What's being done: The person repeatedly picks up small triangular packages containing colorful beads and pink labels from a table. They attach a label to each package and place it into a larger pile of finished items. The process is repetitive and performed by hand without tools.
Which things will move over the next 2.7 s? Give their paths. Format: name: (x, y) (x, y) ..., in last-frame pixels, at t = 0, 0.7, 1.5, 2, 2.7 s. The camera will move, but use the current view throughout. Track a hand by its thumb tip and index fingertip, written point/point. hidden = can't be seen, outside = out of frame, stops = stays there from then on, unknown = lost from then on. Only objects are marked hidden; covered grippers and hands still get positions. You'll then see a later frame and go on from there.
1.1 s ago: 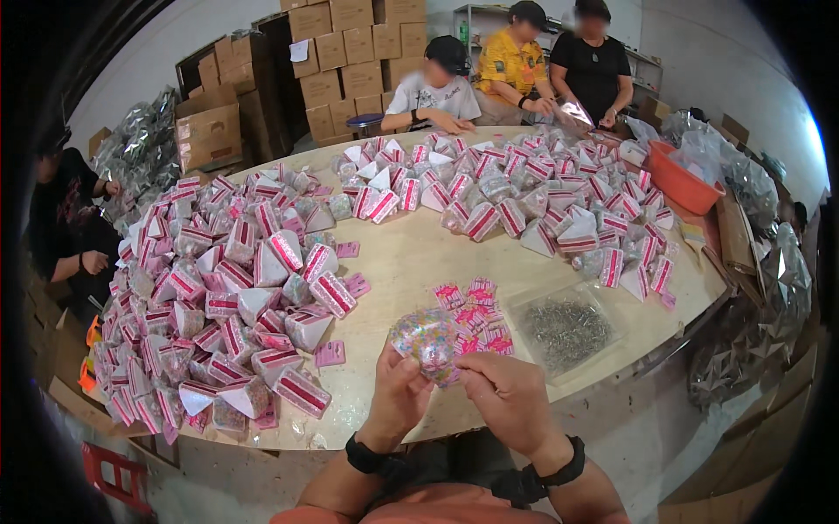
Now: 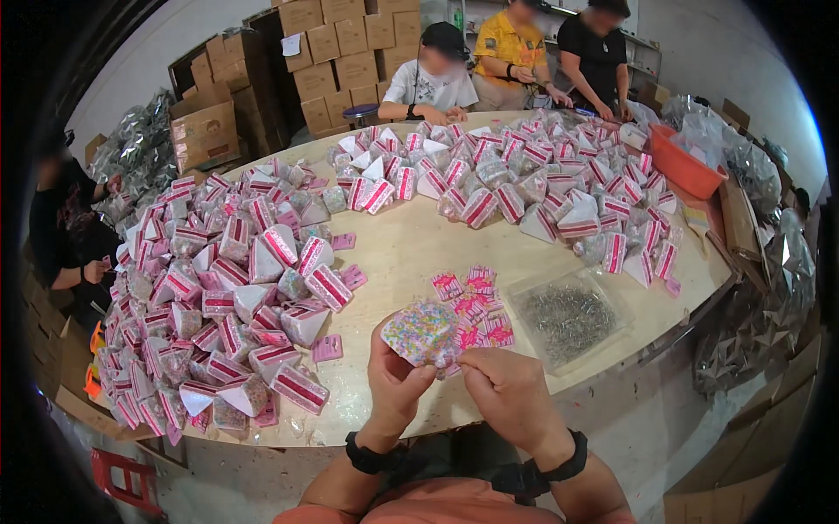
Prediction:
triangular package with colorful beads: (419, 333) (424, 329) (435, 333) (437, 335) (263, 341)
pink label tag: (450, 368) (451, 364) (460, 362) (468, 344) hidden
right hand: (471, 368)/(463, 359) (468, 362)/(464, 353) (472, 367)/(473, 357) (481, 360)/(482, 349) (559, 331)/(556, 331)

